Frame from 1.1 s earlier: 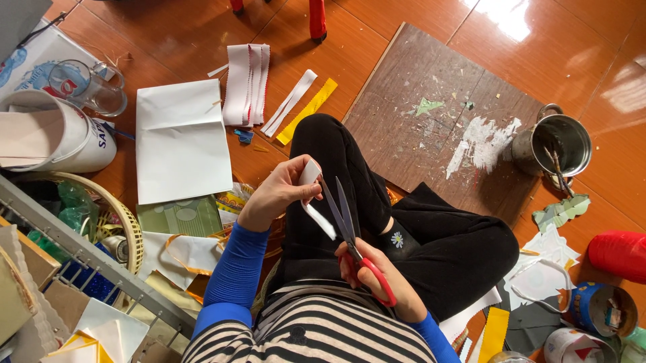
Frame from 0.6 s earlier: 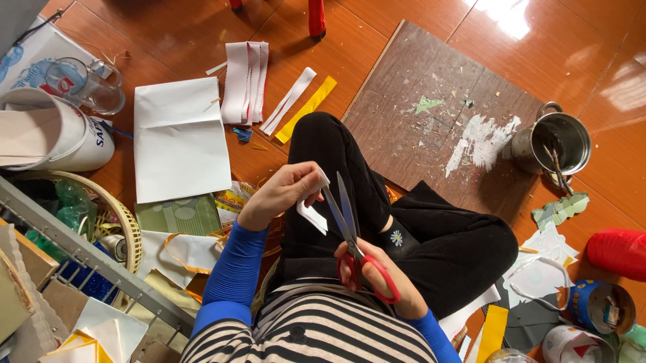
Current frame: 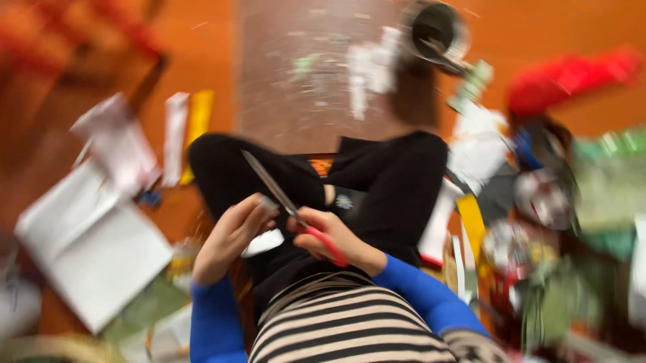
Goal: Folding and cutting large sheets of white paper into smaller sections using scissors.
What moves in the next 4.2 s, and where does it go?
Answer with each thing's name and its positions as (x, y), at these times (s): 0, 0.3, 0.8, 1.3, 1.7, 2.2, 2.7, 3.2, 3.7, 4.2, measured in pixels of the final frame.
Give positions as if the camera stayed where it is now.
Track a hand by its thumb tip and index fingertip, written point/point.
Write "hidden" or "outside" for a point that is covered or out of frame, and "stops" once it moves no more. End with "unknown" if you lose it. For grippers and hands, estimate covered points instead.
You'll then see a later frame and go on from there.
red-handled scissors: (298, 217) (304, 194) (323, 197) (301, 205) (304, 199) (303, 206) (309, 211) (314, 213) (314, 204) (316, 204)
folded white paper strip: (265, 232) (279, 242) (237, 135) (235, 106) (256, 126) (256, 151) (267, 170) (290, 195) (295, 190) (305, 193)
left hand: (268, 209)/(270, 225) (286, 227)/(294, 222) (248, 172)/(254, 170) (232, 109)/(247, 103) (241, 116)/(262, 111) (223, 110)/(245, 107) (223, 116)/(247, 115) (250, 125)/(269, 131) (275, 138)/(274, 143) (304, 169)/(301, 169)
right hand: (296, 240)/(294, 230) (301, 218)/(301, 195) (314, 209)/(316, 199) (291, 220)/(289, 203) (290, 211)/(294, 206) (287, 216)/(294, 211) (288, 216)/(296, 209) (286, 212)/(300, 209) (291, 207)/(301, 203) (302, 198)/(301, 195)

